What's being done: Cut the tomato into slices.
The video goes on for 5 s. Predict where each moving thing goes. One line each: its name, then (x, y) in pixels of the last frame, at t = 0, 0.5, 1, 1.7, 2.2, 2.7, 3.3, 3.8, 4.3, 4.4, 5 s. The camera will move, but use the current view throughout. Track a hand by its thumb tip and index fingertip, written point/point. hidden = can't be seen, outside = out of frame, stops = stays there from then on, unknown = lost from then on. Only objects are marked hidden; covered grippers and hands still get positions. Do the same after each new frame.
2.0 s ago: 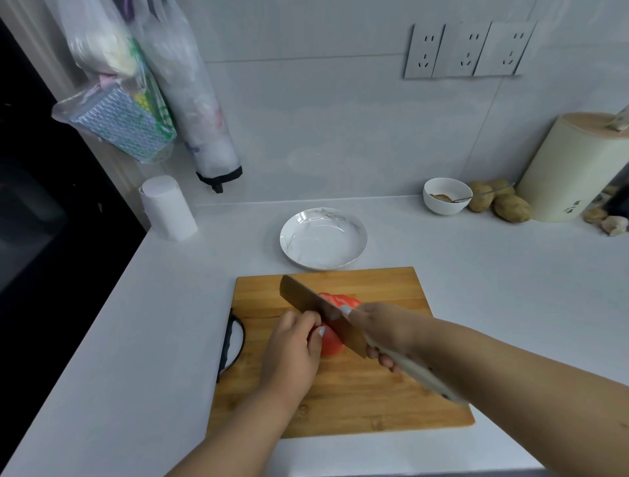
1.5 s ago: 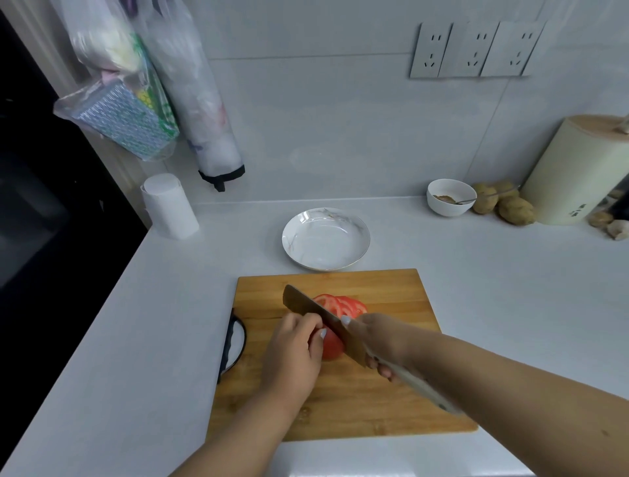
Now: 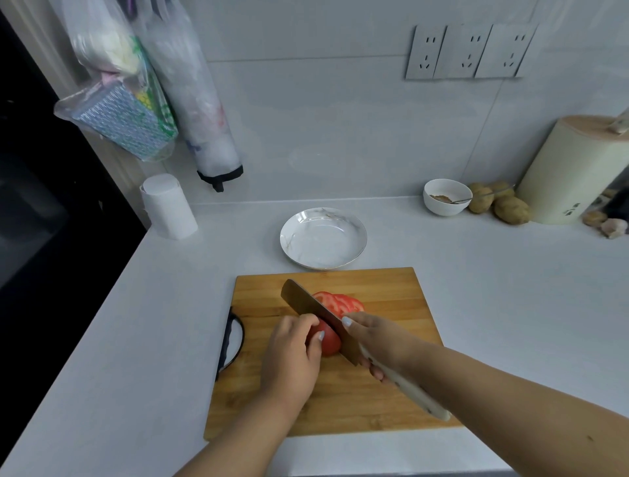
kitchen knife with white handle: (340, 332) (351, 328) (345, 333) (355, 325) (364, 337) (357, 335) (362, 342) (360, 346) (341, 337) stops
left hand: (320, 330)/(319, 318) (319, 327)/(321, 322) (328, 356)/(332, 344) (319, 325)/(323, 321) (319, 326)/(323, 322) (320, 328)/(324, 324) (321, 326)/(323, 323) (320, 326)/(323, 323) (326, 336)/(329, 331) (330, 344)/(334, 336) (320, 340)/(322, 327)
right hand: (343, 316)/(338, 314) (353, 306)/(364, 341) (347, 312)/(352, 340) (358, 302)/(365, 333) (362, 314)/(379, 347) (356, 311)/(371, 344) (360, 316)/(371, 348) (361, 320)/(365, 348) (342, 320)/(348, 349) (343, 318)/(345, 348) (345, 315)/(339, 327)

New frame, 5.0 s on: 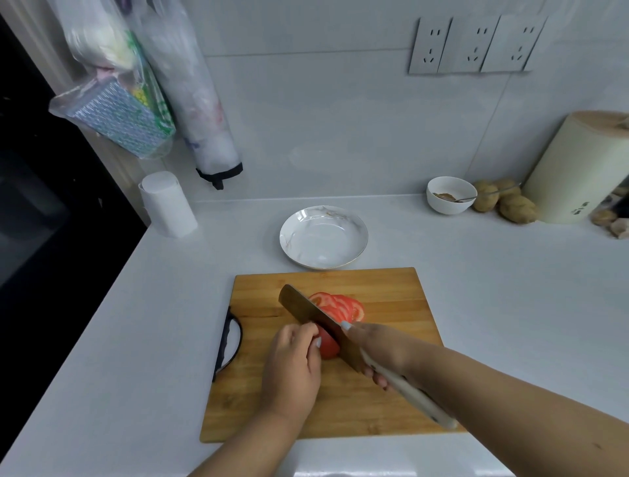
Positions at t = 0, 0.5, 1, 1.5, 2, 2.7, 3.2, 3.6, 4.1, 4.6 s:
kitchen knife with white handle: (341, 339) (352, 330) (366, 349) (341, 334) (338, 337) (325, 337) (329, 337) (328, 336) (341, 336) (354, 346)
left hand: (318, 342)/(320, 329) (320, 335)/(322, 327) (319, 334)/(323, 329) (317, 334)/(322, 329) (317, 334)/(320, 330) (314, 337)/(316, 330) (321, 358)/(326, 344) (311, 352)/(317, 339) (311, 342)/(315, 334) (310, 347)/(315, 333)
right hand: (343, 317)/(338, 328) (354, 304)/(363, 344) (367, 322)/(378, 356) (339, 307)/(357, 353) (334, 311)/(340, 341) (326, 321)/(335, 351) (329, 321)/(333, 355) (328, 322)/(331, 342) (341, 312)/(345, 339) (354, 320)/(364, 351)

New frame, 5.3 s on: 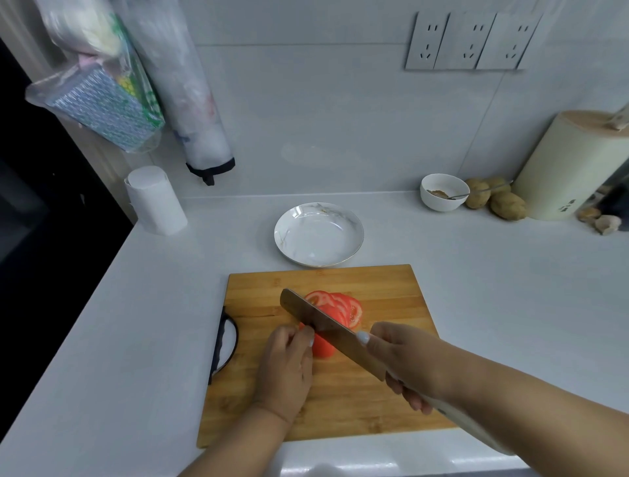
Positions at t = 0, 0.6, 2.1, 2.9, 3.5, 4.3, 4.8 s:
kitchen knife with white handle: (359, 352) (334, 336) (323, 337) (322, 338) (346, 345) (348, 351) (353, 350)
left hand: (311, 342)/(315, 333) (310, 343)/(315, 331) (312, 353)/(317, 342) (307, 351)/(314, 343) (308, 354)/(311, 341) (308, 361)/(314, 344) (309, 360)/(312, 342)
right hand: (353, 329)/(366, 359) (331, 311)/(340, 339) (324, 320)/(331, 352) (323, 320)/(328, 349) (345, 318)/(352, 357) (344, 325)/(349, 358) (352, 324)/(357, 358)

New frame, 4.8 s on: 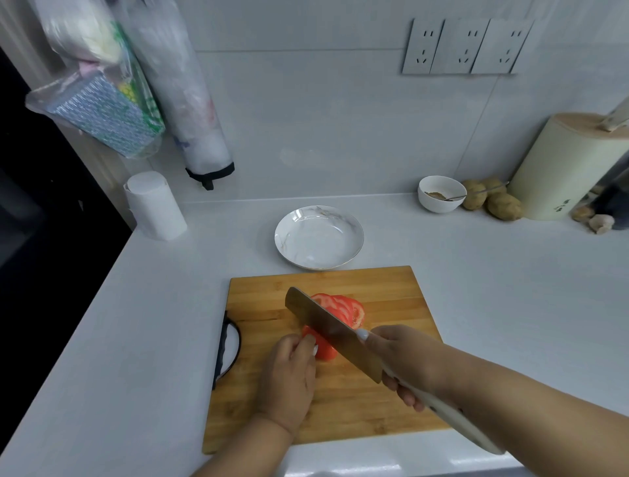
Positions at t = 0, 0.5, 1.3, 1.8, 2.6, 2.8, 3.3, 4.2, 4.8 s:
kitchen knife with white handle: (358, 352) (358, 353) (354, 355) (338, 346) (335, 354) (324, 346) (326, 346) (361, 337) (365, 328)
left hand: (313, 363)/(316, 345) (314, 363)/(318, 346) (312, 355)/(318, 344) (312, 353)/(316, 343) (312, 355)/(316, 344) (314, 357)/(319, 348) (318, 358)/(319, 351) (322, 347)/(312, 333) (316, 346)/(309, 333)
right hand: (356, 326)/(362, 360) (357, 328)/(362, 360) (348, 330)/(352, 356) (334, 323)/(340, 348) (332, 335)/(337, 359) (322, 329)/(334, 357) (327, 326)/(347, 375) (370, 323)/(387, 373) (370, 312)/(367, 350)

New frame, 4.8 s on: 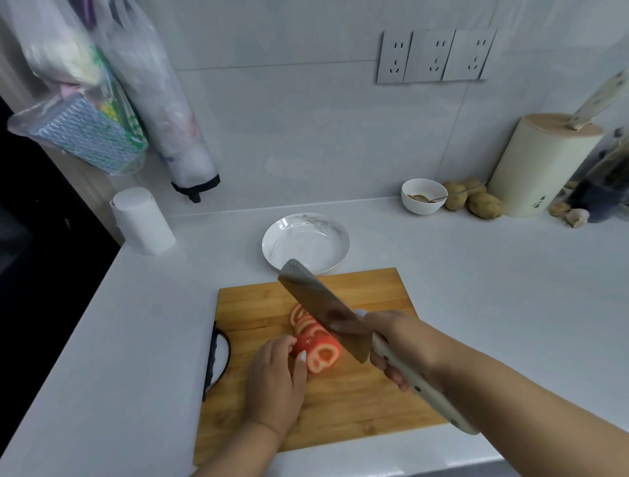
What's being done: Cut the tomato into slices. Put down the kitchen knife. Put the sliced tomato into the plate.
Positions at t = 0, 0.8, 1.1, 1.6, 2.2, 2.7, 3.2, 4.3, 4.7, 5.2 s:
kitchen knife with white handle: (347, 329) (394, 314) (389, 312) (378, 302) stops
red tomato: (313, 345) (315, 343) (314, 344) (314, 344) (314, 352) (313, 347) (307, 314) (288, 306) (286, 305) (299, 302)
small tomato slices: hidden hidden hidden hidden (323, 365) (325, 350) (321, 311) (312, 247) stops
left hand: (304, 351)/(297, 338) (304, 352)/(299, 343) (303, 351)/(298, 340) (298, 351)/(290, 330) (317, 369)/(300, 343) (321, 359)/(302, 331) (311, 327)/(301, 314) (287, 289)/(292, 276) (290, 317)/(286, 301) (308, 316)/(305, 303)
right hand: (350, 313)/(351, 351) (399, 335)/(402, 342) (388, 331)/(392, 331) (337, 337)/(351, 320) (325, 361)/(336, 340) (317, 353)/(324, 344) (312, 318)/(319, 312) (315, 267)/(320, 262) (314, 335)/(321, 309) (311, 305)/(320, 299)

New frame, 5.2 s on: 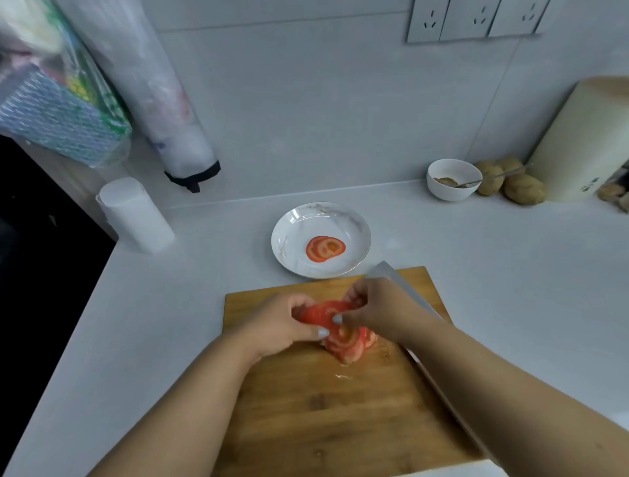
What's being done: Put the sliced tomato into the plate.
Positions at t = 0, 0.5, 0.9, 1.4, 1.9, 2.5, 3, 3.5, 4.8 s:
red tomato: (318, 316) (310, 246) (307, 252) stops
bunch of tomato slices: (332, 323) (332, 323) (332, 323) (337, 330) (335, 318) (343, 245) stops
stack of tomato slices: (363, 337) (363, 337) (363, 337) (363, 337) (363, 337) (363, 337) (363, 337) (353, 330) (339, 299)
left hand: (331, 334)/(326, 317) (305, 251)/(297, 248) (308, 266)/(314, 252) (327, 338)/(333, 308) (330, 327)/(329, 310) (300, 221)/(301, 216) (295, 227)/(298, 220) (351, 340)/(350, 307) (324, 296)/(323, 292)
right hand: (333, 320)/(343, 311) (320, 242)/(324, 247) (332, 252)/(335, 247) (357, 335)/(359, 316) (346, 323)/(350, 318) (351, 232)/(350, 237) (346, 229)/(333, 224) (368, 329)/(355, 301) (358, 292)/(346, 289)

